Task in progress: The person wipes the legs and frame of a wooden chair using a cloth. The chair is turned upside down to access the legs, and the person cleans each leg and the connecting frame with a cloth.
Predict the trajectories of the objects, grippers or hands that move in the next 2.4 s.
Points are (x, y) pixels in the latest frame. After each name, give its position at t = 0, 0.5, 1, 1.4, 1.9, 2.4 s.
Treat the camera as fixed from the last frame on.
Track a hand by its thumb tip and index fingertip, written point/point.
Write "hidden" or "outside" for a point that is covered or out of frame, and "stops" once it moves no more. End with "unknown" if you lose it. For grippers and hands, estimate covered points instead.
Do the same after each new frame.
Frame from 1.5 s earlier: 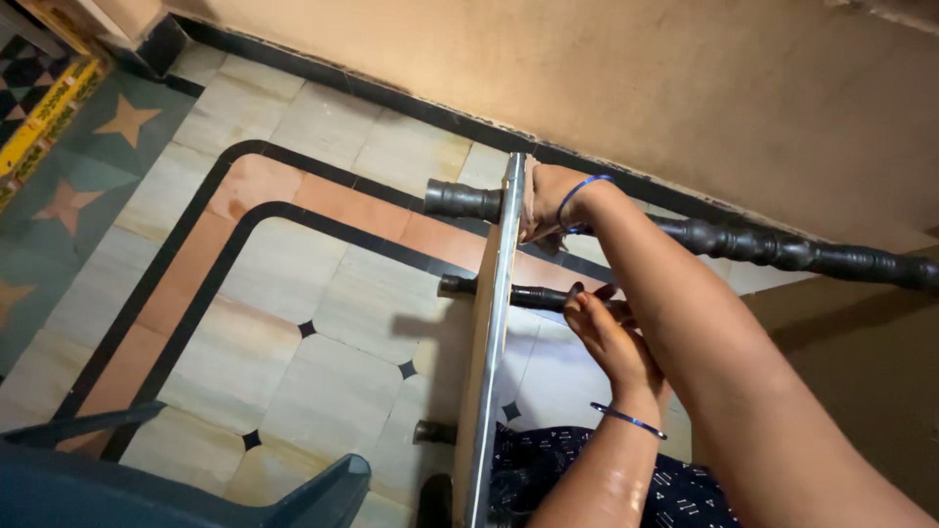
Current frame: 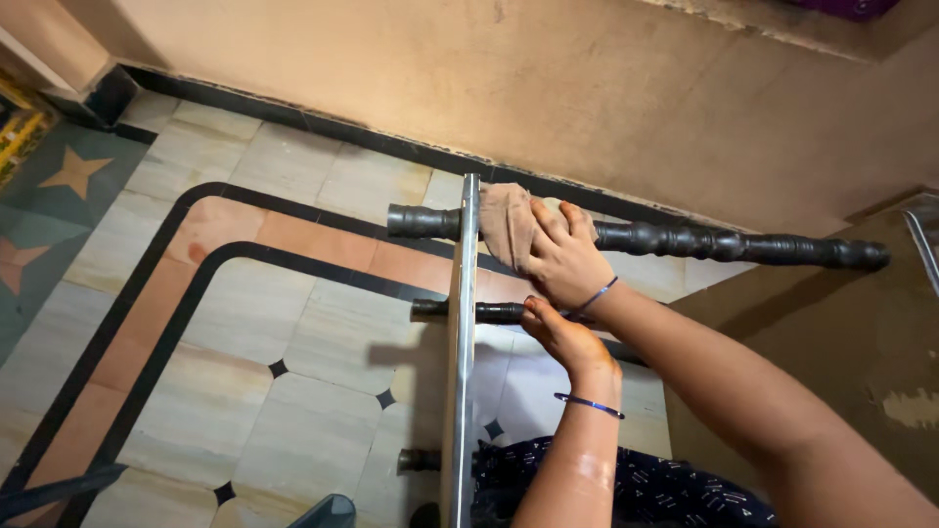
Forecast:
left hand: (528, 303)/(533, 292) (534, 296)/(545, 282) (538, 295)/(556, 281) (533, 293)/(554, 277) (548, 290)/(571, 280) (532, 304)/(550, 290)
right hand: (534, 274)/(516, 244) (512, 243)/(517, 226) (507, 249)/(522, 231) (517, 228)/(513, 210) (504, 252)/(515, 224) (490, 243)/(494, 220)

